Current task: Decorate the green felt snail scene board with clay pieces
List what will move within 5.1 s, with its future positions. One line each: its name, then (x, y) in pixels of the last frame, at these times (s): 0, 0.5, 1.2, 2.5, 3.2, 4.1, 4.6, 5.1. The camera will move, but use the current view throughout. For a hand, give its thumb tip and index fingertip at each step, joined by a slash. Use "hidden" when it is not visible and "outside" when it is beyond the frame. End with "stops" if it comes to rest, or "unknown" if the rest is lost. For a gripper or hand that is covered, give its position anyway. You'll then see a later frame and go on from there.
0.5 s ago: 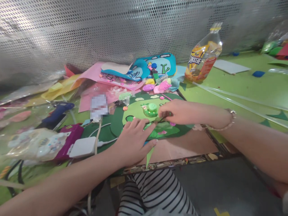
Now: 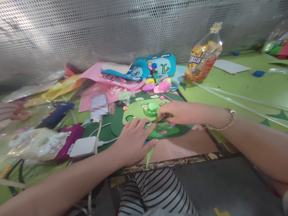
thin dark clay sculpting tool: (160, 119) (161, 119) (169, 116) (163, 95) (167, 92) (166, 93) stops
pointed light green scrap: (149, 157) (149, 157) (149, 157) (149, 157) (147, 162) (147, 163) stops
left hand: (156, 141)/(156, 125) (156, 140)/(156, 124) (156, 140)/(157, 124) (157, 141)/(157, 123) (166, 137)/(162, 123) (166, 137)/(163, 122) (167, 139)/(166, 121) (170, 140)/(168, 120)
right hand: (168, 118)/(163, 122) (169, 120)/(163, 122) (173, 118)/(166, 124) (164, 97)/(160, 93) (162, 97)/(160, 94) (163, 98)/(160, 94) stops

